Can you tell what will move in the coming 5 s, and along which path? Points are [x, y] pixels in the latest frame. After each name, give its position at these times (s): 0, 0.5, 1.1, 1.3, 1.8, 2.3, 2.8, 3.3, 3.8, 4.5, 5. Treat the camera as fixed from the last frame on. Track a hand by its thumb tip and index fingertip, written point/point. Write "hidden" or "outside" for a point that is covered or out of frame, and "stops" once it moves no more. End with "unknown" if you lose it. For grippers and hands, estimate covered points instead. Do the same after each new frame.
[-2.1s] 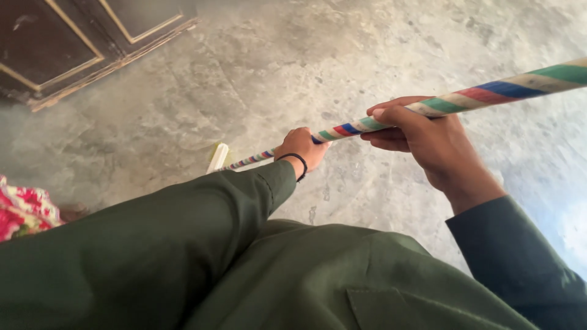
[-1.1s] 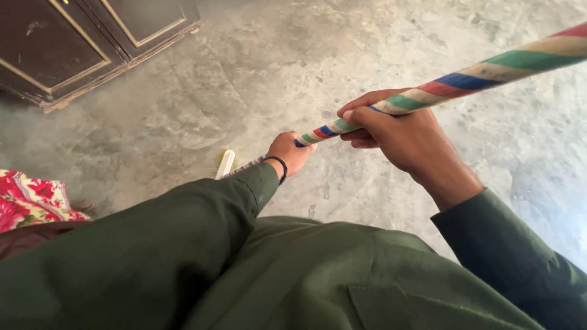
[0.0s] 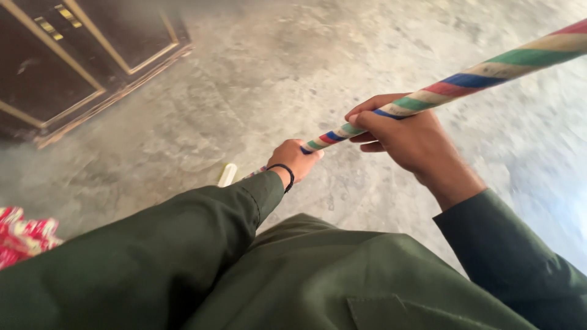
broom with multicolored striped handle: [327, 139] [274, 125] [258, 103] [268, 93] [223, 62] [206, 81] [207, 41] [217, 63] [277, 17] [269, 28] [296, 46]
left hand: [321, 155]/[307, 157] [262, 137]/[253, 144] [256, 128]/[246, 129] [265, 125]/[254, 127] [218, 96]/[204, 104] [214, 113]/[205, 118] [218, 80]/[210, 87] [216, 95]/[210, 95] [271, 63]/[261, 70] [267, 63]/[258, 64] [305, 65]/[300, 64]
right hand: [357, 113]/[349, 117] [309, 95]/[301, 97] [259, 74]/[258, 72] [273, 55]/[275, 50] [220, 13]/[220, 25] [182, 43]/[185, 47] outside [206, 16]/[209, 21] outside outside [300, 15]/[300, 23]

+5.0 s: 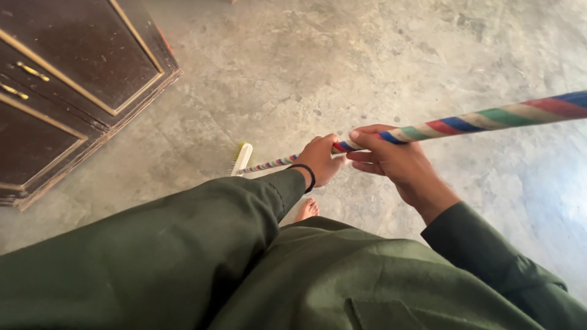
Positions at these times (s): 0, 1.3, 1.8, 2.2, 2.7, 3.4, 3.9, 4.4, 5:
broom with multicolored striped handle: [341, 147] [331, 134] [367, 119] [321, 108] [350, 104] [354, 100] [367, 57] [262, 46] [266, 4]
left hand: [347, 157]/[338, 149] [333, 143]/[316, 145] [374, 131]/[361, 139] [319, 118]/[308, 120] [346, 117]/[331, 119] [350, 114]/[333, 116] [374, 78]/[350, 91] [267, 68]/[251, 65] [281, 36]/[272, 46]
right hand: [359, 134]/[355, 134] [350, 115]/[345, 120] [381, 96]/[377, 102] [346, 84]/[338, 89] [385, 77]/[374, 80] [396, 74]/[384, 76] [406, 16]/[395, 26] [280, 11]/[279, 16] outside

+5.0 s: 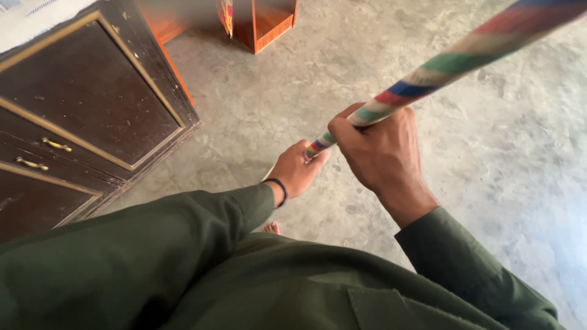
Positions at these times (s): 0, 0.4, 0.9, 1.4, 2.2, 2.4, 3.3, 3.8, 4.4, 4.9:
broom with multicolored striped handle: [319, 145] [252, 161] [218, 184] [350, 152] [328, 119] [317, 127] [377, 78] [363, 107] [456, 84] [418, 77]
left hand: [327, 158]/[314, 161] [260, 163]/[247, 165] [231, 190]/[217, 193] [349, 165]/[338, 165] [333, 135]/[317, 139] [319, 140]/[298, 133] [367, 99]/[346, 96] [355, 126]/[337, 128] [440, 106]/[413, 104] [401, 99]/[385, 104]
right hand: [338, 125]/[335, 129] [272, 140]/[268, 139] [221, 176]/[220, 170] [377, 136]/[372, 135] [360, 94]/[357, 95] [346, 110]/[343, 109] [417, 39]/[410, 44] [404, 86]/[397, 87] [516, 41]/[504, 47] [469, 43]/[460, 46]

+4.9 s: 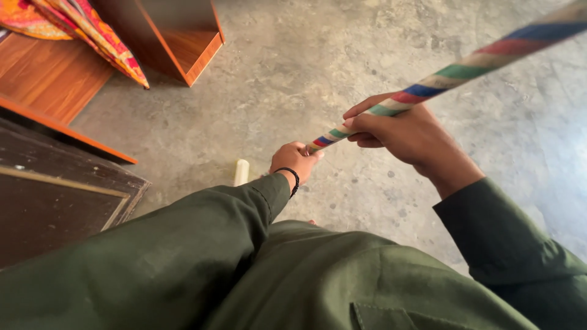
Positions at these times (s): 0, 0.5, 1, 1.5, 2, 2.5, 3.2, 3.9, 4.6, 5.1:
broom with multicolored striped handle: [324, 141] [376, 124] [316, 114] [352, 111] [323, 76] [318, 75] [239, 72] [201, 33] [193, 19] [155, 24]
left hand: [323, 153]/[309, 158] [370, 142]/[350, 146] [311, 126]/[294, 126] [347, 135]/[328, 131] [318, 95]/[303, 99] [320, 99]/[309, 97] [252, 91]/[238, 96] [214, 62]/[197, 55] [180, 46]/[185, 50] [152, 19]/[155, 32]
right hand: [353, 121]/[348, 119] [416, 79]/[412, 88] [343, 94]/[341, 94] [381, 80]/[381, 84] [353, 29]/[350, 35] [336, 40]/[334, 44] [242, 30]/[243, 43] outside outside outside

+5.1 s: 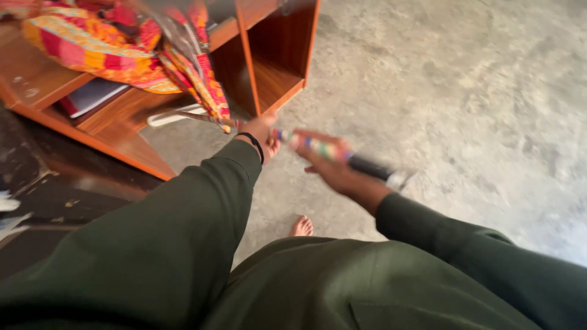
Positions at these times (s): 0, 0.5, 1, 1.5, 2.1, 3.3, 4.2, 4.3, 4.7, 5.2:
broom with multicolored striped handle: [283, 136] [275, 171] [313, 178] [285, 131] [354, 124] [319, 165] [353, 207] [363, 216] [446, 240] [419, 264]
left hand: [273, 111]/[269, 121] [268, 149]/[269, 154] [302, 152]/[298, 150] [274, 108]/[274, 110] [337, 115]/[335, 116] [292, 147]/[294, 144] [343, 170]/[345, 173] [350, 179]/[352, 183] [425, 210]/[422, 207] [387, 224]/[379, 215]
right hand: [299, 144]/[294, 134] [280, 186]/[275, 171] [331, 193]/[321, 178] [290, 141]/[283, 127] [374, 124]/[363, 132] [350, 193]/[334, 187] [398, 251]/[381, 235] [406, 263]/[390, 245] [524, 293]/[488, 277] outside/[471, 313]

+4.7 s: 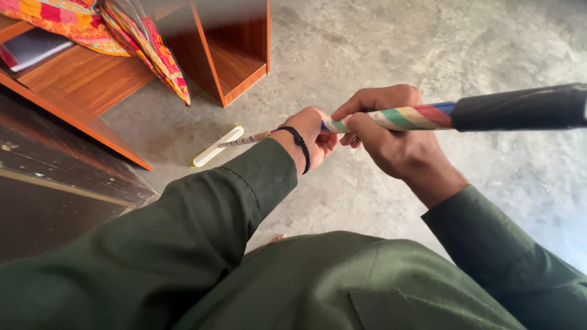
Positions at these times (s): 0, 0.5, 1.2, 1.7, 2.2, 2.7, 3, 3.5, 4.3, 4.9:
broom with multicolored striped handle: [330, 126] [311, 148] [405, 147] [337, 172] [368, 185] [415, 176] [344, 175] [380, 161] [272, 139] [345, 129]
left hand: [329, 120]/[328, 121] [299, 137]/[297, 134] [371, 139]/[382, 144] [330, 206]/[291, 171] [351, 206]/[340, 191] [407, 197]/[384, 175] [340, 189]/[307, 167] [377, 187]/[362, 172] [280, 160]/[264, 149] [348, 147]/[331, 138]
right hand: [351, 122]/[338, 125] [341, 151]/[322, 148] [448, 139]/[437, 144] [408, 155]/[390, 160] [439, 172]/[421, 174] [517, 154]/[490, 160] [420, 157]/[400, 161] [458, 126]/[436, 138] [311, 113]/[306, 116] [414, 83]/[401, 94]

